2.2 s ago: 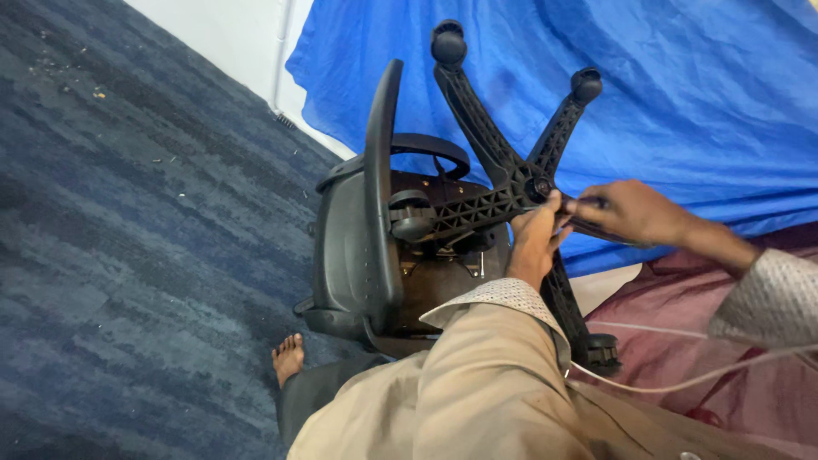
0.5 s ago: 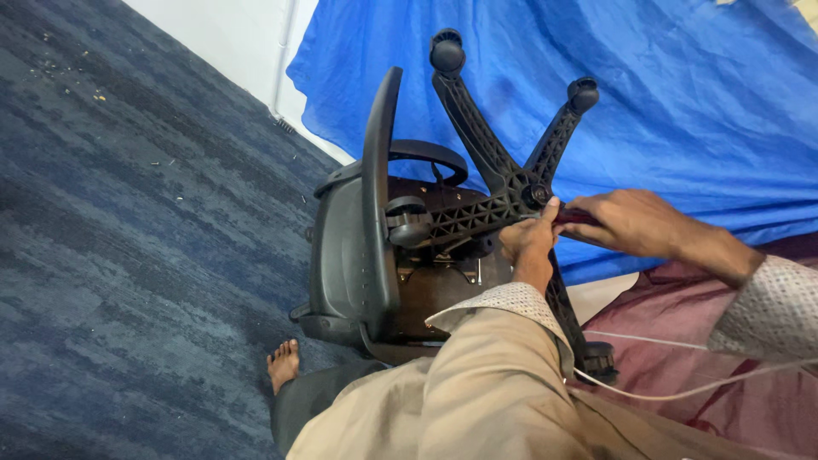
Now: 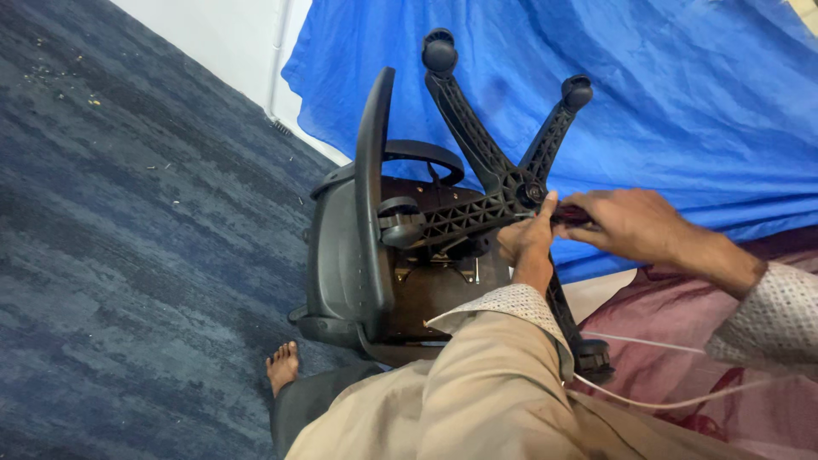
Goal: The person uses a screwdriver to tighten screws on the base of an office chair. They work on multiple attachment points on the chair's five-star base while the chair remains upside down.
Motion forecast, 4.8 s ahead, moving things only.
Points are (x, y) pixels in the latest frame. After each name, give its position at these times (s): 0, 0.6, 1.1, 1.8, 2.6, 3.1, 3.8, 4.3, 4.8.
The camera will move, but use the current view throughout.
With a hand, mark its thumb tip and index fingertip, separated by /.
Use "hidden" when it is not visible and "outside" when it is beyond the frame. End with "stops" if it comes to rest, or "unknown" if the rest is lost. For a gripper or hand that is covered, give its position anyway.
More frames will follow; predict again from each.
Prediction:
screwdriver with dark red handle: (567, 215) (571, 212) (573, 210) (569, 214) (574, 209) (571, 211) (571, 211) (614, 191) (615, 198)
left hand: (552, 201)/(550, 224) (553, 204)/(551, 215) (560, 202)/(559, 216) (560, 200)/(553, 224) (559, 198)/(558, 203) (559, 200)/(560, 210) (559, 200)/(555, 207) (530, 216)/(521, 209) (512, 221)/(518, 214)
right hand: (566, 236)/(568, 213) (572, 231)/(568, 204) (578, 195)/(586, 216) (576, 233)/(572, 205) (572, 192)/(575, 224) (574, 206)/(585, 231) (571, 192)/(564, 231) (636, 189)/(639, 191) (637, 187)/(639, 196)

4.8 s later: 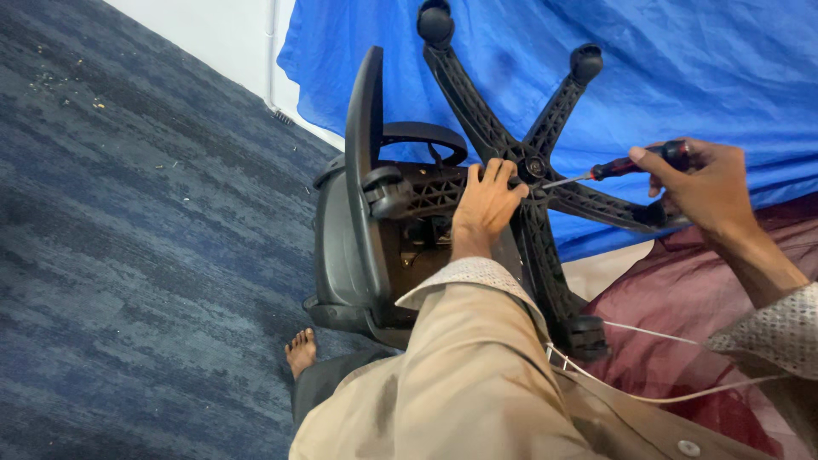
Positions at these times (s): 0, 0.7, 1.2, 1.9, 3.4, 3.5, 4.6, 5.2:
screwdriver with dark red handle: (616, 167) (579, 173) (567, 191) (570, 198) (577, 194) (578, 189) (591, 179) (589, 180)
black five-star office chair base: (533, 169) (536, 169) (533, 170) (533, 170) (533, 170) (533, 170) (544, 186) (545, 190)
left hand: (513, 200)/(518, 192) (521, 190)/(518, 181) (547, 187)/(553, 196) (563, 183)/(562, 202) (564, 182)/(564, 203) (568, 182)/(566, 190) (595, 194)/(586, 174) (595, 198)/(579, 180)
right hand: (639, 154)/(643, 163) (594, 165)/(595, 164) (576, 205)/(565, 183) (583, 214)/(581, 194) (593, 189)/(590, 177) (598, 178)/(597, 177) (613, 178)/(615, 175) (602, 171)/(615, 163)

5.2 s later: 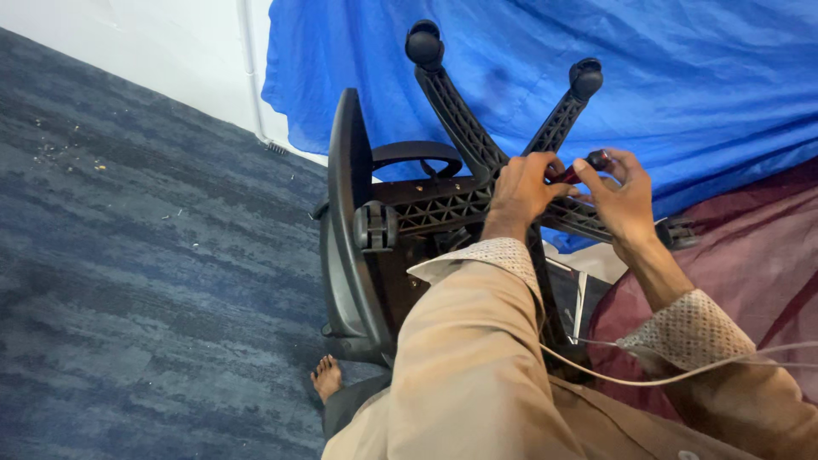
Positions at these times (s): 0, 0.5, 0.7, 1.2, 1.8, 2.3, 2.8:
right hand: (581, 164)/(595, 152) (574, 158)/(594, 159) (586, 168)/(592, 142) (579, 157)/(588, 145) (570, 159)/(581, 136) (572, 149)/(585, 152) (566, 146)/(585, 150)

